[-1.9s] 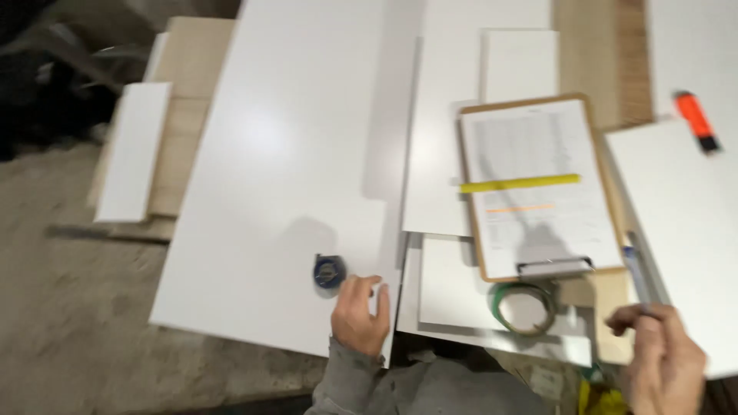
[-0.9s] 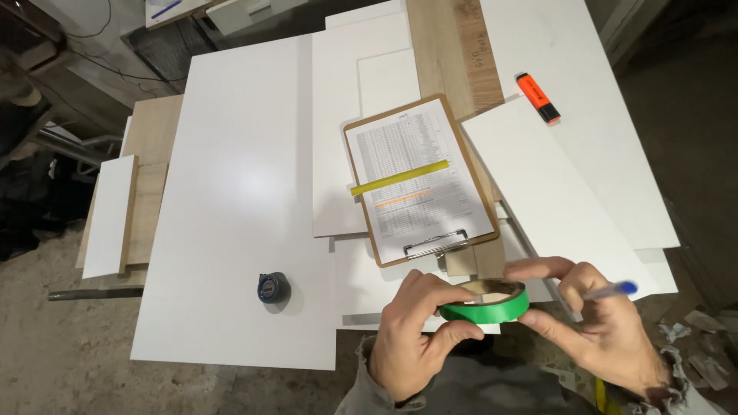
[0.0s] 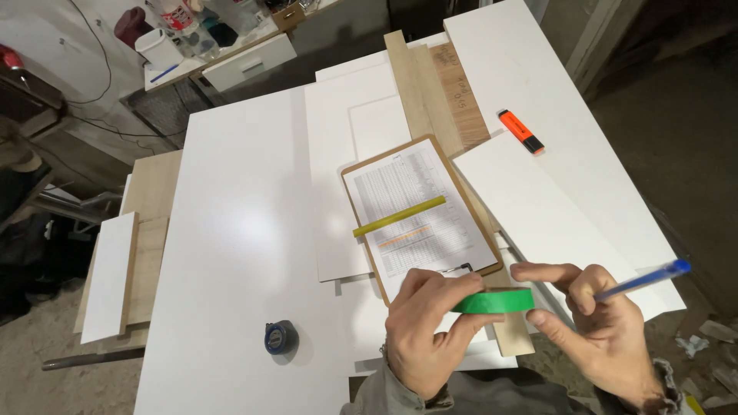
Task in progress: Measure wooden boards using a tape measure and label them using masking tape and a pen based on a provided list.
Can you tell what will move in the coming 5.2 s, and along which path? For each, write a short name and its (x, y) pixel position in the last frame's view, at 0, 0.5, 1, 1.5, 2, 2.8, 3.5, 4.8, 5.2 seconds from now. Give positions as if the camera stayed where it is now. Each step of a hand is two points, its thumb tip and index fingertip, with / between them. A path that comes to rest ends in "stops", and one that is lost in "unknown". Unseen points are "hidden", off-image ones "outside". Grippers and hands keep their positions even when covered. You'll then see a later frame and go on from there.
green masking tape roll: (492, 300) (501, 286) (514, 280) (525, 287) (507, 283) (500, 285) (521, 297) (428, 243) (428, 243)
blue ballpoint pen: (640, 281) (642, 312) (609, 381) (593, 399) (583, 311) (554, 293) (542, 271) (577, 214) (547, 118)
strip of green tape: hidden hidden hidden hidden hidden hidden (458, 284) (544, 252) (507, 165)
left hand: (498, 316)/(469, 277) (488, 305)/(463, 281) (509, 311)/(482, 287) (495, 310)/(487, 302) (492, 308)/(482, 298) (468, 268)/(458, 272) (416, 269)/(416, 274) (512, 236)/(501, 237) (488, 165)/(487, 170)
right hand: (535, 310)/(579, 306) (522, 323)/(571, 322) (512, 327)/(558, 346) (512, 335)/(554, 353) (506, 322)/(551, 333) (507, 312)/(528, 294) (509, 295)/(532, 306) (551, 280)/(581, 260) (538, 161)/(541, 163)

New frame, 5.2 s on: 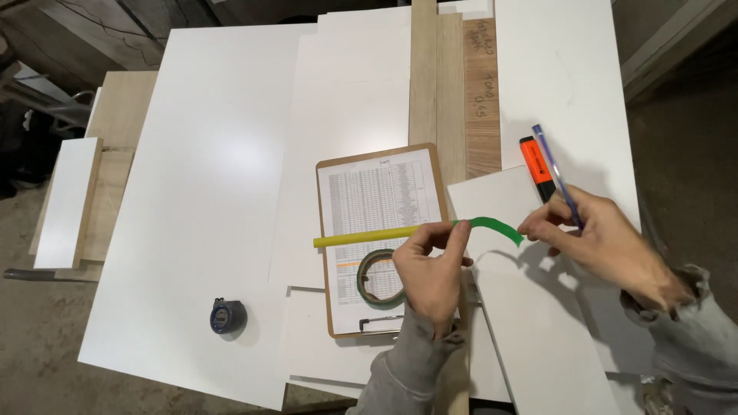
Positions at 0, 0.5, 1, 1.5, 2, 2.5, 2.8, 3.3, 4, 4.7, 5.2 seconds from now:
blue ballpoint pen: (557, 175) (547, 154) (540, 120) (518, 115) (515, 116) (524, 103) (517, 113) (522, 114) (549, 184) (518, 195) (526, 191)
strip of green tape: (490, 224) (498, 211) (493, 186) (490, 182) (488, 181) (485, 181) (481, 180) (478, 183) (468, 188) stops
left hand: (465, 225)/(463, 228) (462, 209)/(463, 214) (462, 191)/(465, 194) (461, 186)/(456, 193) (462, 188)/(456, 193) (441, 187)/(431, 198) (467, 184)/(437, 187) (464, 188)/(443, 191) (473, 262)/(470, 243) (480, 277)/(457, 234) (481, 277)/(457, 229)
right hand: (529, 225)/(533, 225) (530, 210)/(551, 202) (526, 181)/(541, 166) (511, 177)/(531, 156) (508, 177)/(531, 156) (504, 173)/(540, 147) (493, 184)/(539, 152) (488, 184)/(540, 153) (535, 177)/(528, 188) (492, 192)/(490, 194) (483, 200)/(484, 192)

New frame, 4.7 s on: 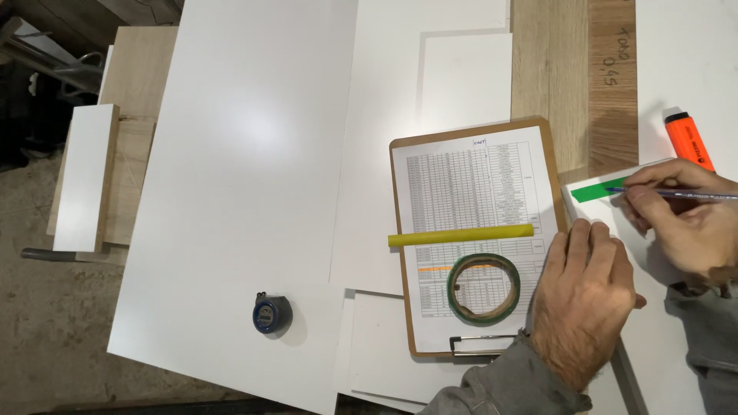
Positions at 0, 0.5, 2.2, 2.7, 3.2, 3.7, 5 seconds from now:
blue ballpoint pen: (678, 194) (695, 189) (685, 209) (687, 208) (681, 206) (679, 205) (694, 202)
right hand: (634, 187)/(629, 189) (619, 197)/(621, 186) (603, 206)/(609, 200) (605, 205)/(611, 199) (603, 200)/(608, 194) (600, 199)/(607, 195) (612, 193)/(618, 192)

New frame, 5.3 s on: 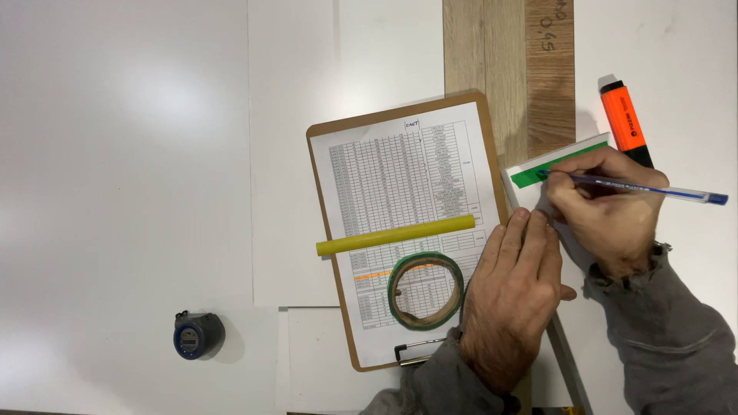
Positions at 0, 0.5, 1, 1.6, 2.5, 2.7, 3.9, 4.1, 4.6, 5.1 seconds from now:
blue ballpoint pen: (634, 187) (616, 196) (619, 193) (623, 193) (631, 191) (631, 191) (637, 190) (636, 192) (640, 190) (648, 184)
right hand: (553, 178)/(558, 178) (539, 190)/(545, 183) (543, 187)/(548, 180) (546, 185)/(554, 181) (552, 182)/(560, 181) (552, 183)/(557, 180) (558, 179)/(566, 180) (557, 176)/(566, 180) (562, 175)/(571, 179) (571, 178)/(577, 178)

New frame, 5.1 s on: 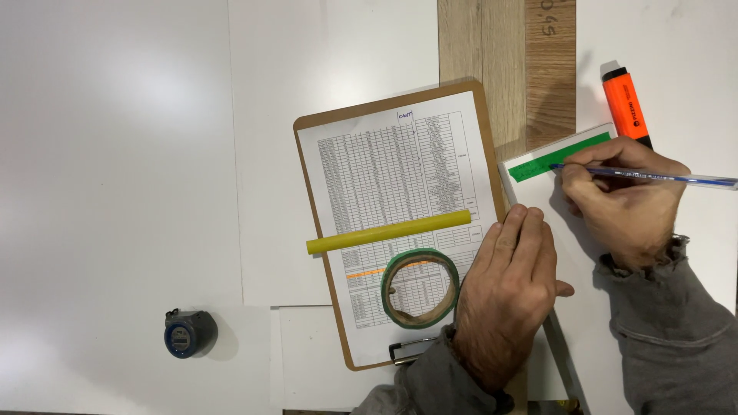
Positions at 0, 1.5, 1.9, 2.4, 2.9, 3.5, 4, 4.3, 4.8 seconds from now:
blue ballpoint pen: (648, 175) (645, 169) (644, 169) (654, 172) (653, 170) (657, 172) (634, 167) (635, 166) (640, 162)
right hand: (569, 169)/(575, 169) (584, 161)/(584, 163) (578, 164)/(582, 165) (571, 165)/(577, 166) (576, 163)/(581, 166) (573, 164)/(581, 167) (586, 155)/(593, 158) (584, 154)/(590, 159) (591, 152)/(594, 154)

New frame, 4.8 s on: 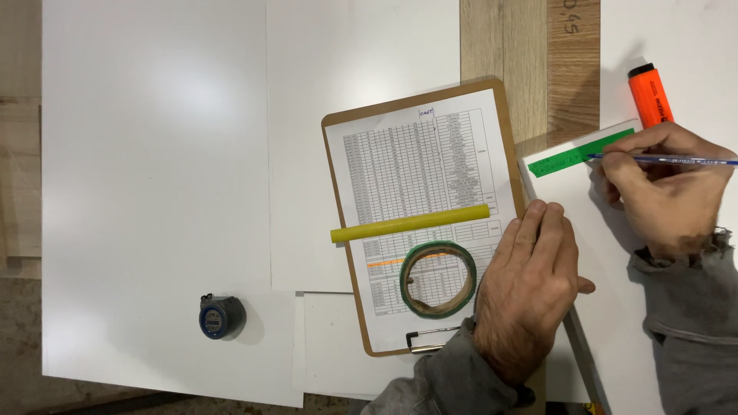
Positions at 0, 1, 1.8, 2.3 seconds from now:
blue ballpoint pen: (666, 159) (696, 167) stops

